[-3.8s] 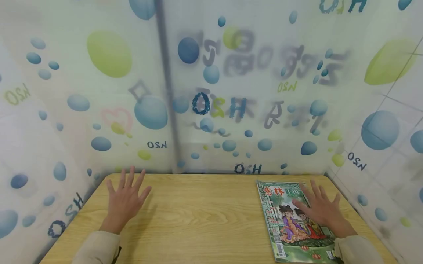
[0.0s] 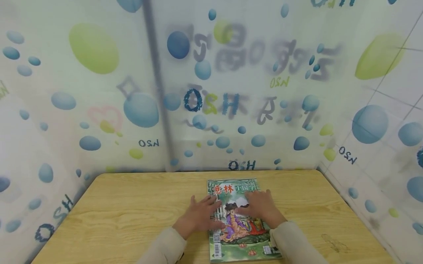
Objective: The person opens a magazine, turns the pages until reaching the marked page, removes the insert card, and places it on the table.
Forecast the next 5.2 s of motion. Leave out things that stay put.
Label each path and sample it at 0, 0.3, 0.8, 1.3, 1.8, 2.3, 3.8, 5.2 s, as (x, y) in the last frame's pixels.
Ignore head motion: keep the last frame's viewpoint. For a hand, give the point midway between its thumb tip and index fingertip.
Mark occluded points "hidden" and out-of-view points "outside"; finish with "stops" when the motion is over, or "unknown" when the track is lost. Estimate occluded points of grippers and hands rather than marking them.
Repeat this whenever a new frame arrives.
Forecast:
illustrated magazine with green cover: (239, 219) (234, 219) (221, 218) (217, 218) stops
left hand: (220, 213) (214, 214) (202, 213) (198, 213) (197, 213) (197, 213) (223, 233) (212, 224)
right hand: (237, 202) (233, 203) (227, 207) (227, 207) (230, 216) (238, 233) (236, 227) (242, 200)

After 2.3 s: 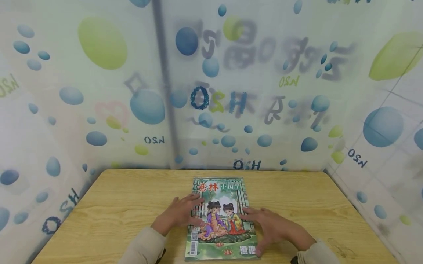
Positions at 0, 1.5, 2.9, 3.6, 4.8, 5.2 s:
illustrated magazine with green cover: (221, 217) (221, 217) (221, 217) (221, 217) (204, 214) (201, 215)
left hand: (201, 212) (228, 233) (216, 224) (206, 222) (194, 224) (194, 222)
right hand: (242, 234) (241, 227) (247, 201) (243, 232) stops

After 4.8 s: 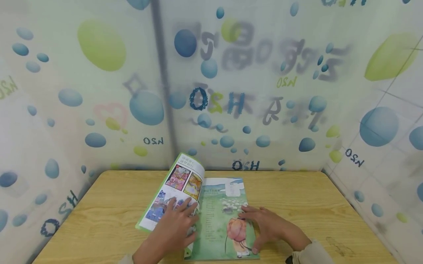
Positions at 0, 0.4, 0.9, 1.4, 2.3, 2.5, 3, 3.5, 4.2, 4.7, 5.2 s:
left hand: (193, 225) (193, 223) (193, 223) (192, 224) (199, 231) (199, 233) (197, 228) (205, 225) (203, 236) (197, 236) (192, 237)
right hand: (241, 233) (240, 233) (240, 233) (240, 233) (235, 224) (235, 223) (237, 213) (242, 203) (240, 213) (238, 225) (237, 234)

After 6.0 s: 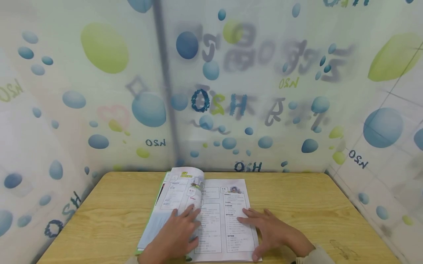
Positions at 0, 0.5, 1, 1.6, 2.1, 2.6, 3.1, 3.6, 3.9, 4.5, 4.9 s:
left hand: (194, 232) (194, 231) (196, 232) (201, 239) (213, 235) (218, 242) (220, 252) (211, 247) (199, 243) (200, 232) (198, 231)
right hand: (240, 237) (239, 236) (239, 234) (237, 229) (237, 224) (236, 214) (238, 205) (244, 201) (240, 215) (238, 233) (240, 234)

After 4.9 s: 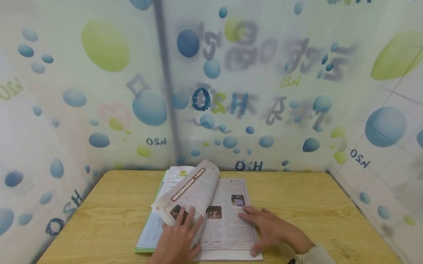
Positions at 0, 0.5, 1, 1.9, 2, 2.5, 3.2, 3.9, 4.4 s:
left hand: (198, 230) (195, 230) (194, 230) (194, 231) (194, 231) (206, 231) (221, 238) (223, 234) (221, 232)

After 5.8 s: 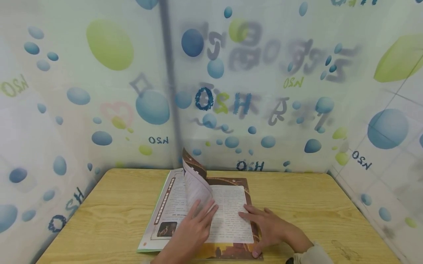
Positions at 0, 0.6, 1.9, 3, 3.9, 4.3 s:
left hand: (205, 222) (196, 223) (197, 227) (200, 226) (213, 238) (213, 236)

